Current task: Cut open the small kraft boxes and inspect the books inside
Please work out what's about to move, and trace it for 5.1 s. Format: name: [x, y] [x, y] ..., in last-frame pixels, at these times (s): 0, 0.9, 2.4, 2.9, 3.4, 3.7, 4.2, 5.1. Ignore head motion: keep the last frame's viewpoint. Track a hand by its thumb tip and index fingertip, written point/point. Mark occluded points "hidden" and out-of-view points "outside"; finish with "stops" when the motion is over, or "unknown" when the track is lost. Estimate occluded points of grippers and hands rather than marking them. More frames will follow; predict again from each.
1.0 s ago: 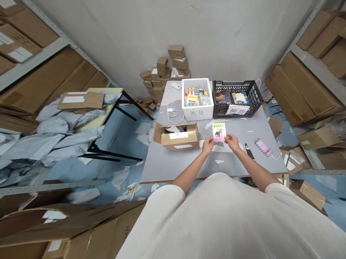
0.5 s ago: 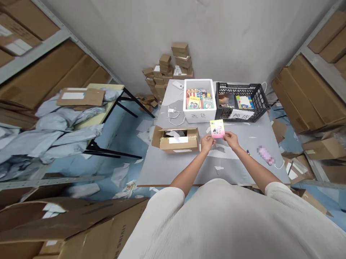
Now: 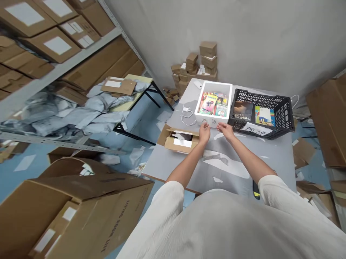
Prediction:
opened small kraft box: [180, 141] [186, 145] [148, 145] [126, 162] [155, 132] stops
left hand: [210, 126]/[207, 121] [176, 139]/[179, 131] [145, 166]/[146, 154] [119, 176]/[121, 165] [104, 196]/[105, 186] [85, 216]/[83, 205] outside/[34, 247] [70, 233]/[73, 224]
right hand: [216, 125]/[218, 124] [202, 141]/[206, 135] [157, 153]/[161, 144] [134, 163]/[135, 159] [113, 180]/[114, 179] [90, 198]/[91, 197] [44, 233]/[48, 230] [88, 211]/[88, 205]

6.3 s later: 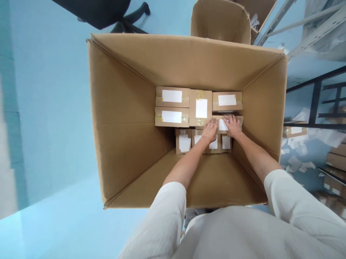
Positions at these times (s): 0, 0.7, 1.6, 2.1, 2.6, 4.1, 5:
narrow sealed kraft box with white label: [225, 124] [228, 145] [338, 208] [319, 246] [316, 247] stops
left hand: [215, 135]/[217, 121] [215, 159]/[223, 138] [325, 245]/outside outside outside [207, 156]/[209, 144] [212, 120]/[212, 110]
right hand: [225, 134]/[222, 118] [230, 160]/[226, 136] [335, 248]/outside outside outside [237, 161]/[236, 144] [223, 119]/[224, 109]

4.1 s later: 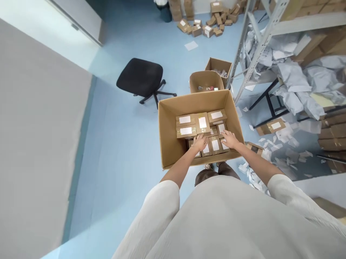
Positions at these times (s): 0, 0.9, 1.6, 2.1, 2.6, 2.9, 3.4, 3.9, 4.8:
wide sealed kraft box with white labels: [202, 123] [202, 123] [201, 123] [202, 124] [208, 107] [242, 102] [326, 158] [329, 195] [332, 204]
left hand: [206, 142]/[206, 137] [208, 128]/[207, 122] [201, 132]/[198, 127] [202, 135]/[198, 129] [205, 125]/[201, 115] [232, 122]/[231, 107] [306, 168]/[320, 154] [322, 203]/[332, 197] [270, 157]/[276, 152]
right hand: [222, 141]/[220, 133] [216, 126]/[215, 121] [205, 131]/[208, 125] [207, 135]/[208, 126] [214, 128]/[218, 113] [240, 128]/[251, 113] [314, 180]/[330, 174] [329, 214]/[336, 212] [281, 166]/[280, 157]

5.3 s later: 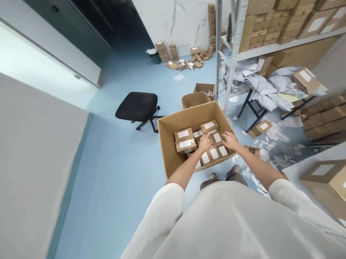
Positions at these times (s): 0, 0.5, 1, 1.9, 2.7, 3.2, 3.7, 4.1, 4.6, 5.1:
sealed kraft box with teal-marked label: [209, 126] [209, 126] [209, 126] [209, 128] [208, 139] [231, 121] [300, 149] [315, 156] [326, 159] outside
left hand: [210, 141]/[211, 137] [207, 142]/[206, 138] [206, 140]/[206, 136] [207, 141]/[205, 135] [205, 147]/[205, 134] [220, 129]/[230, 112] [282, 157]/[297, 139] [302, 165]/[307, 145] [320, 170]/[317, 152] [326, 181]/[333, 177]
right hand: [224, 141]/[222, 135] [217, 134]/[214, 130] [211, 133]/[210, 128] [212, 134]/[207, 125] [215, 146]/[208, 134] [235, 132]/[235, 115] [302, 164]/[306, 149] [314, 175]/[317, 163] [325, 176]/[330, 168] [345, 191]/[343, 186]

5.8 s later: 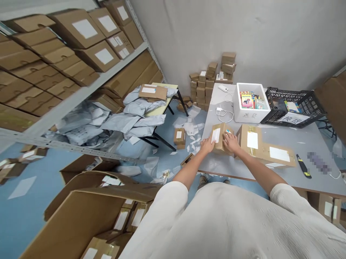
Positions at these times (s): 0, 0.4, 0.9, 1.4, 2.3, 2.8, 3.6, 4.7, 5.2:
narrow sealed kraft box with white label: [279, 155] [279, 155] [279, 155] [279, 155] [279, 155] [279, 155] [279, 155] [272, 140] [252, 133]
wide sealed kraft box with white labels: [251, 140] [251, 140] [251, 140] [249, 142] [243, 138] [233, 138] [231, 138] [229, 137] [229, 137]
sealed kraft box with teal-marked label: [221, 137] [216, 138] [211, 138] [210, 137] stops
left hand: [215, 141]/[212, 137] [208, 142]/[208, 137] [202, 149]/[205, 141] [218, 148]/[222, 140] [234, 144]/[235, 140] [217, 143]/[217, 139] [232, 142]/[235, 138] [265, 138]/[258, 140] [244, 141]/[242, 135]
right hand: [224, 141]/[222, 135] [220, 143]/[224, 137] [218, 145]/[219, 142] [234, 141]/[232, 138] [248, 138]/[245, 131] [227, 137]/[226, 132] [240, 141]/[238, 137] [273, 147]/[273, 142] [256, 142]/[258, 133]

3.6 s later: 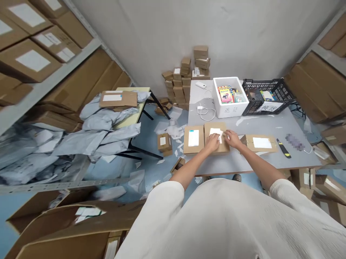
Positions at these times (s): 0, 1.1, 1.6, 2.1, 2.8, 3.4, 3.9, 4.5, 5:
narrow sealed kraft box with white label: [261, 143] [255, 131] [236, 127] [235, 128] [234, 133] [236, 132] [237, 132] [237, 132] [244, 130]
left hand: [217, 140]/[220, 136] [248, 130]/[242, 133] [229, 137]/[227, 131] [230, 152]/[226, 134] [230, 148]/[228, 136] [244, 150]/[238, 139] [247, 147]/[243, 139] [244, 149]/[240, 141] [250, 150]/[245, 140]
right hand: [226, 137]/[223, 133] [257, 137]/[256, 131] [241, 135]/[241, 126] [237, 125]/[240, 115] [240, 132]/[241, 123] [246, 144]/[241, 140] [249, 135]/[246, 135] [238, 126]/[235, 118] [252, 129]/[251, 126]

